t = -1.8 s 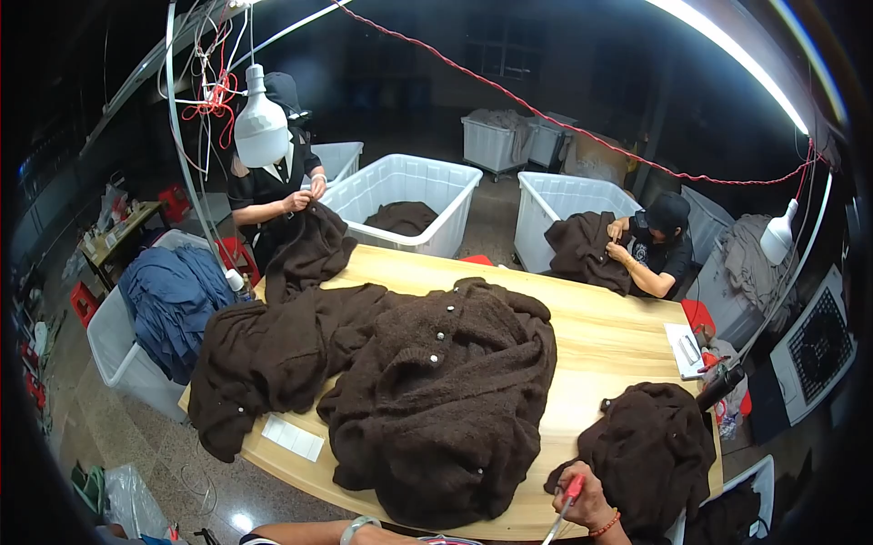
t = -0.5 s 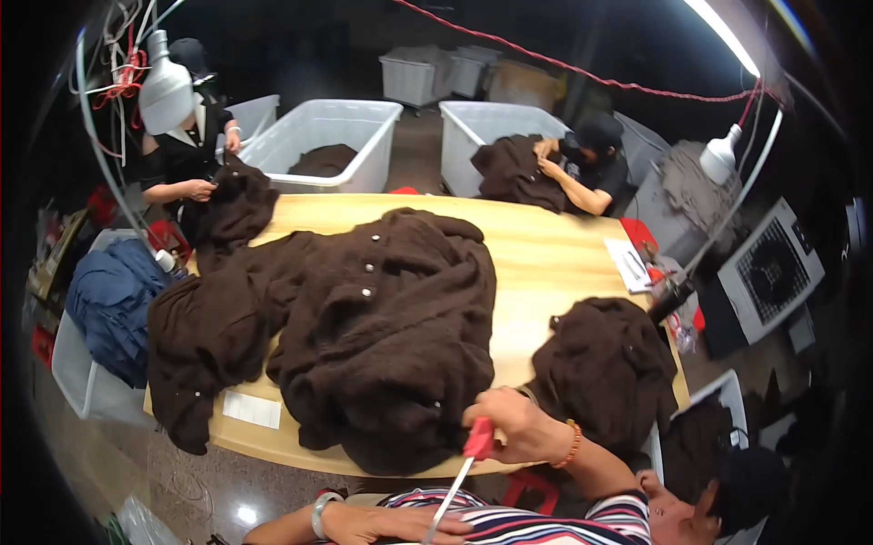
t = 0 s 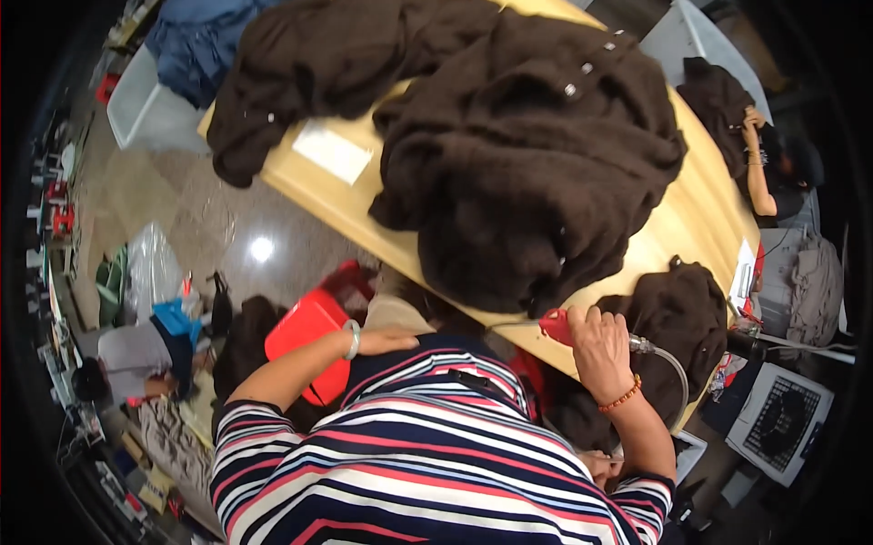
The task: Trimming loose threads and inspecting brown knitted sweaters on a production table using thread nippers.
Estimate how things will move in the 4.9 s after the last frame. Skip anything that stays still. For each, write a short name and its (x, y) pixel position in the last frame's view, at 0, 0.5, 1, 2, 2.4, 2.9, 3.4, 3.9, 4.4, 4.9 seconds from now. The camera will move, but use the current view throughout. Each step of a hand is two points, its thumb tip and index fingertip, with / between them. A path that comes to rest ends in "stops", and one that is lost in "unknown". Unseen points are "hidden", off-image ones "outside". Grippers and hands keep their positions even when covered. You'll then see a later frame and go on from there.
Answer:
red air blow gun with metal nozzle: (555, 326) (478, 316) (519, 331) (610, 366) (589, 359) (608, 348) (627, 416) (652, 383) (611, 367) (611, 295)
left hand: (410, 350)/(415, 331) (398, 356)/(386, 333) (419, 354)/(414, 334) (481, 339)/(474, 333) (457, 310)/(461, 305) (479, 344)/(490, 328) (478, 408)/(529, 386) (391, 413)/(519, 445) (465, 304)/(528, 311) (558, 153)/(592, 143)
right hand: (582, 330)/(578, 325) (505, 322)/(502, 315) (544, 334)/(540, 328) (598, 364)/(609, 343) (587, 356)/(598, 338) (615, 344)/(627, 331) (615, 382)/(633, 377) (628, 351)/(654, 349) (589, 335)/(619, 324) (597, 301)/(615, 293)

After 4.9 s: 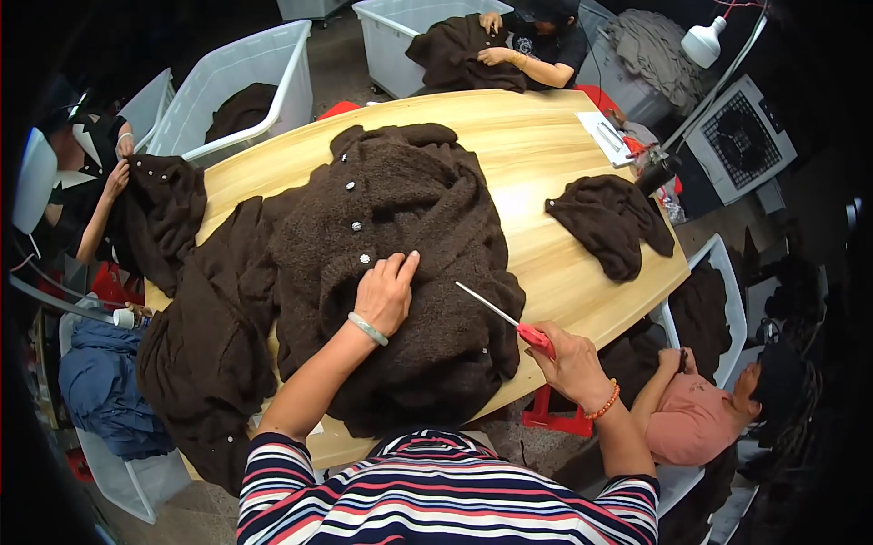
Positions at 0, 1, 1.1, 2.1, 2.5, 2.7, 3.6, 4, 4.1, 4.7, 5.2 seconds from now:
red air blow gun with metal nozzle: (535, 338) (469, 369) (451, 390) (448, 390) (480, 360) (494, 346) (547, 290) (491, 292) (483, 292) (486, 280) (538, 269)
brown knitted buttoned sweater: (402, 259) (407, 265) (404, 263) (433, 263) (555, 264) (643, 210) (535, 173) stops
brown knitted buttoned sweater: hidden hidden hidden hidden (404, 255) (404, 255) (404, 255) (345, 287) (334, 287) (339, 274) (394, 261)
left hand: (404, 285)/(415, 254) (367, 313)/(362, 304) (364, 304)/(369, 305) (386, 289)/(388, 273) (622, 363)/(647, 348) (657, 335)/(667, 321) (358, 351)/(317, 320) (271, 359)/(279, 341) (255, 362)/(272, 342) (372, 353)/(356, 309) (379, 364)/(341, 329)
right hand: (530, 352)/(535, 333) (477, 381)/(480, 363) (465, 402)/(468, 384) (472, 393)/(465, 377) (576, 312)/(567, 295) (641, 272)/(637, 262) (541, 306)/(536, 278) (489, 305)/(479, 279) (481, 306)/(470, 279) (484, 297)/(476, 268) (530, 282)/(532, 255)

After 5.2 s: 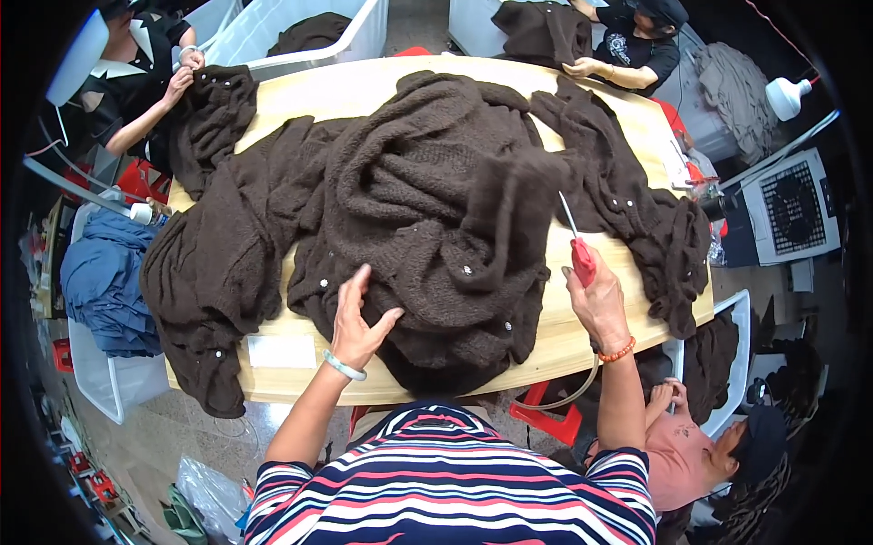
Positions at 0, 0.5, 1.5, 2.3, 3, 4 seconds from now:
red air blow gun with metal nozzle: (582, 260) (566, 219) (496, 95) (532, 271) (531, 329) (538, 359)
brown knitted buttoned sweater: (436, 211) (432, 205) (414, 205) (433, 188) (419, 209) (416, 214)
left hand: (394, 311)/(365, 265) (418, 272)/(411, 243) (445, 324)/(450, 297) (459, 204)/(445, 205) (435, 265)/(436, 248) (431, 314)/(426, 297)
right hand: (571, 271)/(581, 244) (541, 236)/(560, 205) (488, 120)/(497, 118) (527, 289)/(537, 284) (527, 345)/(536, 334) (534, 374)/(542, 359)

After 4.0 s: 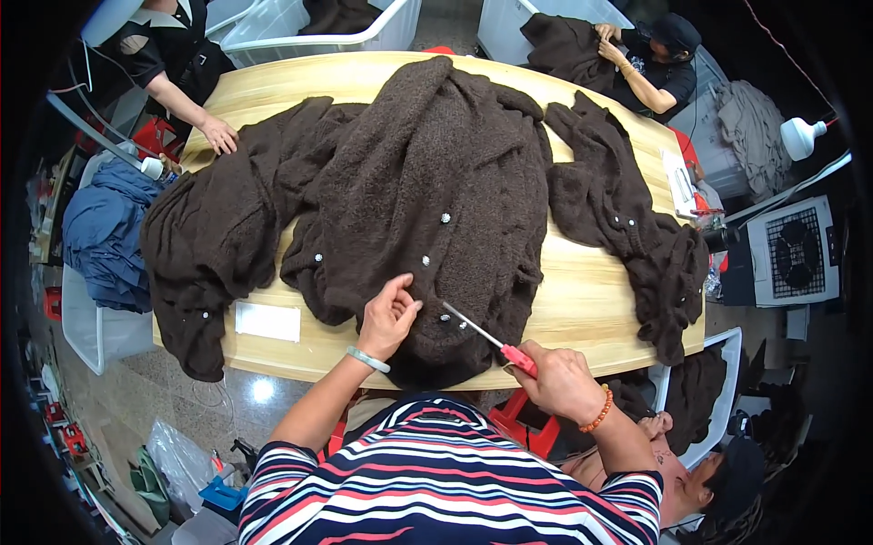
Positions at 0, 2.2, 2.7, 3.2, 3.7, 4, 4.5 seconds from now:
red air blow gun with metal nozzle: (518, 358) (442, 176) (716, 198) (547, 329) (514, 322) (495, 316) (476, 323)
brown knitted buttoned sweater: (416, 204) (521, 13) outside (454, 187) (447, 198) stops
right hand: (512, 372)/(522, 360) (436, 196)/(458, 178) (694, 195)/(740, 159) (537, 338)/(538, 310) (510, 329)/(515, 306) (495, 328)/(500, 307) (486, 330)/(497, 318)

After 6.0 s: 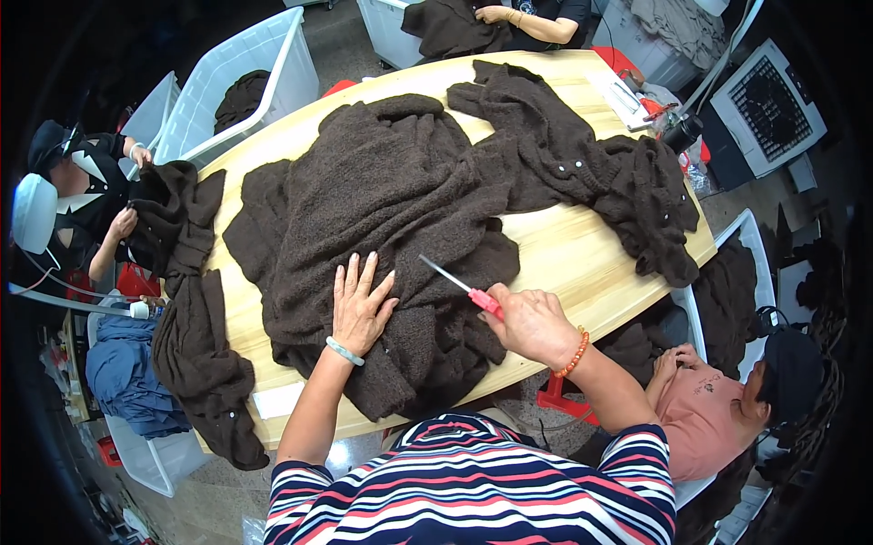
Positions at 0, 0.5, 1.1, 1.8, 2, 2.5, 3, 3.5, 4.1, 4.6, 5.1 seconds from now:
red air blow gun with metal nozzle: (484, 301) (496, 296) (465, 294) (454, 306) (450, 316) (446, 342) (437, 342) (487, 284) (428, 337) (424, 354) (427, 360)
brown knitted buttoned sweater: (379, 225) (379, 225) (379, 225) (379, 225) (379, 225) (379, 225) (378, 234) (383, 237) (378, 240) (385, 242) (378, 237)
left hand: (393, 301)/(392, 273) (431, 290)/(428, 257) (426, 296)/(425, 264) (412, 313)/(410, 278) (406, 323)/(402, 286) (328, 306)/(313, 287) (353, 294)/(351, 281) (348, 309)/(348, 296) (342, 310)/(346, 298) (304, 330)/(301, 325) (296, 319)/(292, 309)
right hand: (489, 317)/(501, 304) (498, 309)/(510, 299) (469, 310)/(480, 294) (458, 321)/(469, 308) (452, 330)/(462, 312) (445, 355)/(448, 334) (440, 357)/(446, 338) (477, 299)/(492, 286) (422, 357)/(426, 334) (421, 367)/(418, 346) (431, 368)/(429, 354)

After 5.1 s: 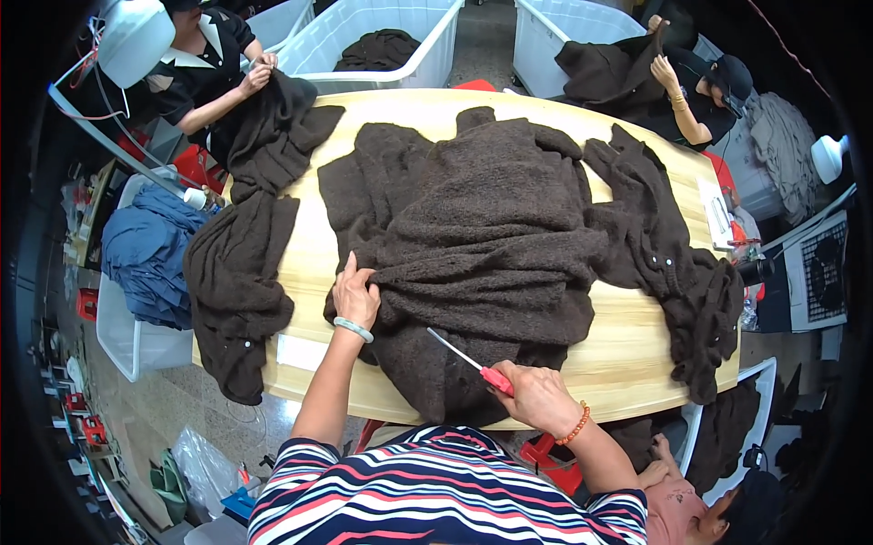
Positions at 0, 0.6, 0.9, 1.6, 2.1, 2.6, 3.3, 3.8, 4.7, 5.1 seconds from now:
red air blow gun with metal nozzle: (496, 380) hidden hidden (665, 387) (590, 357) (565, 350) (560, 334) (561, 387) (554, 399) (549, 424)
brown knitted buttoned sweater: (477, 243) (550, 299) (658, 288) (691, 318) stops
left hand: (369, 283)/(369, 271) (583, 428)/(610, 429) (686, 423)/(701, 419) (495, 354)/(503, 315) (438, 269)/(401, 233) (350, 205)/(333, 200) (485, 402)/(476, 375) (502, 342)/(505, 311) (485, 336)/(494, 308) (486, 380)/(493, 349)
right hand: (497, 388)/(500, 375) (564, 332)/(561, 300) (718, 333)/(726, 309) (654, 386)/(668, 373) (580, 367)/(586, 332) (555, 360)/(559, 325) (551, 345)/(553, 311) (557, 396)/(561, 364) (555, 410)/(558, 390) (550, 437)/(554, 416)

